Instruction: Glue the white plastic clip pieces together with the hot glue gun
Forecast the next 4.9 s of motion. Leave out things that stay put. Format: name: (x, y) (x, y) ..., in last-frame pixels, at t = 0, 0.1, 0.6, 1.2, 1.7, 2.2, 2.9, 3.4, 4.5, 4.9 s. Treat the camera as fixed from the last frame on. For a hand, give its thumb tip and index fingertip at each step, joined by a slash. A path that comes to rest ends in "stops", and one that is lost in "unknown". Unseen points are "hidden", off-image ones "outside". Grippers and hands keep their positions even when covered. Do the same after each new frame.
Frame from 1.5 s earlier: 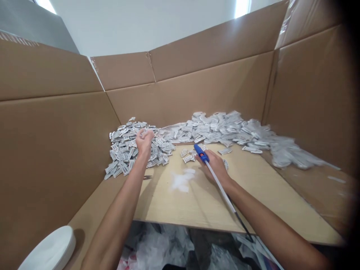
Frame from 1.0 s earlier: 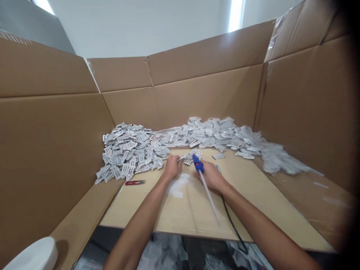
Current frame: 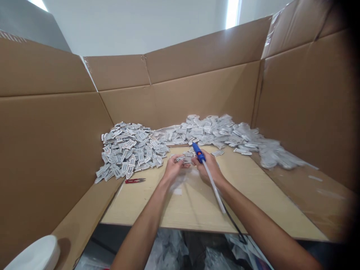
white slotted plastic clip: (181, 158) (183, 159) (185, 158) (181, 156) (182, 157) (180, 157) (184, 157) (188, 159) stops
left hand: (187, 159)/(185, 156) (189, 160)/(186, 155) (189, 158)/(185, 158) (186, 159)/(180, 157) (183, 157)/(183, 158) (183, 158)/(184, 160) (187, 161)/(187, 161) (192, 164)/(192, 164) (192, 159)/(189, 164) (193, 162)/(189, 159)
right hand: (193, 159)/(195, 158) (193, 159)/(196, 158) (194, 162)/(194, 159) (192, 156)/(195, 165) (194, 153)/(195, 165) (193, 155)/(194, 166) (194, 154)/(196, 159) stops

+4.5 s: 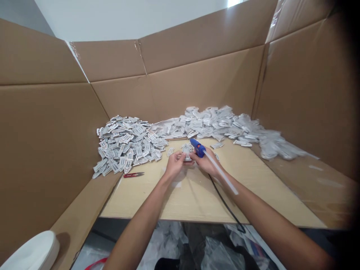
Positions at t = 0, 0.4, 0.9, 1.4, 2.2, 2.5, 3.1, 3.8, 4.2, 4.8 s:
white slotted plastic clip: (187, 154) (185, 152) (187, 153) (186, 154) (184, 153) (185, 153) (184, 152) (186, 153) (182, 151) (179, 151)
right hand: (190, 153)/(194, 155) (189, 153)/(193, 154) (188, 153)/(194, 153) (188, 156)/(192, 154) (187, 156)/(190, 155) (188, 156)/(191, 154) (187, 156)/(190, 155) (189, 154)/(192, 154) (191, 150)/(193, 159) (190, 152)/(197, 163)

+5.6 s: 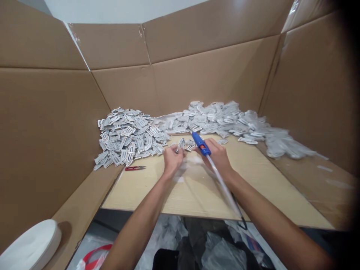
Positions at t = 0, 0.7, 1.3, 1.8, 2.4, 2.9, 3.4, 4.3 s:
white slotted plastic clip: (173, 146) (173, 146) (173, 146) (173, 146) (173, 146) (180, 146) (190, 150) (190, 150)
left hand: (187, 147)/(186, 149) (188, 143)/(186, 147) (186, 144)/(185, 148) (169, 140)/(167, 140) (176, 152)/(176, 149) (184, 146)/(181, 150) (197, 150)/(197, 153) (197, 150)/(194, 151)
right hand: (196, 147)/(200, 150) (197, 144)/(199, 155) (194, 148)/(199, 156) (199, 143)/(205, 148) (203, 154)/(203, 151) (200, 153)/(201, 150) (203, 151)/(202, 148) (202, 154)/(202, 149)

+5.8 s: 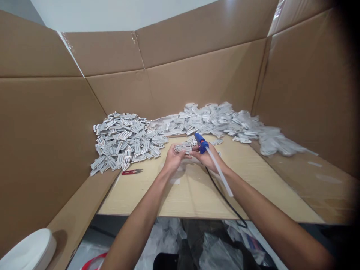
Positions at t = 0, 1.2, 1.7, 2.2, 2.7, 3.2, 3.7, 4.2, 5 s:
blue hot glue gun: (202, 143) (198, 144) (195, 147) (195, 146) (189, 153) (196, 146) stops
left hand: (190, 148)/(183, 146) (183, 148)/(174, 142) (186, 149)/(182, 147) (186, 149)/(182, 146) (185, 148)/(180, 146) (179, 147)/(177, 150) (182, 146)/(178, 149) (182, 147)/(178, 149) (174, 153)/(170, 155)
right hand: (188, 152)/(193, 150) (192, 145)/(193, 155) (189, 148)/(190, 157) (188, 148)/(197, 160) (187, 155)/(190, 156) (190, 147)/(194, 154) (189, 149)/(195, 158) (189, 149)/(191, 152) (194, 147)/(197, 149)

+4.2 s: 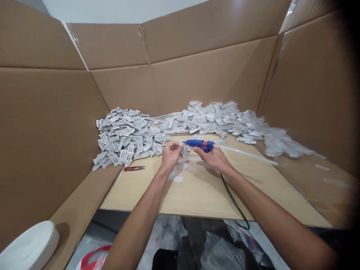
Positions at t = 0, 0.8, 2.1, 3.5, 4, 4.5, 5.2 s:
white slotted plastic clip: hidden (177, 154) (184, 147) (189, 147) (183, 146) stops
left hand: (186, 145)/(181, 147) (178, 151)/(173, 153) (187, 145)/(186, 147) (196, 147)/(193, 147) (186, 141)/(183, 145) (188, 147)/(184, 143) (188, 148)/(185, 142)
right hand: (194, 148)/(195, 150) (198, 145)/(201, 148) (202, 150)/(202, 147) (196, 148)/(199, 148) (194, 149)/(199, 153) (193, 149)/(193, 152) (192, 150)/(194, 154)

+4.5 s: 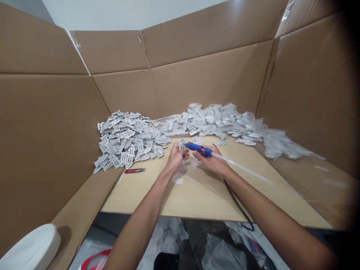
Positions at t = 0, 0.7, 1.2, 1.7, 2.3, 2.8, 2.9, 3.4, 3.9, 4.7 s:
blue hot glue gun: (199, 149) (198, 149) (193, 152) (198, 147) (200, 147) (200, 146) (199, 147) (194, 154) (211, 142) (204, 145)
left hand: (188, 149)/(184, 145) (188, 150)/(185, 144) (188, 155)/(185, 147) (182, 148)/(178, 150) (186, 146)/(181, 151) (186, 146)/(181, 151) (186, 146)/(180, 151) (185, 147)/(180, 151) (164, 139)/(162, 141) (183, 153)/(179, 156)
right hand: (193, 151)/(193, 154) (192, 152)/(194, 156) (188, 158)/(189, 158) (192, 150)/(198, 155) (193, 150)/(197, 156) (193, 150)/(197, 155) (193, 150)/(196, 154) (187, 158)/(193, 161) (203, 141)/(207, 150) (198, 154)/(201, 153)

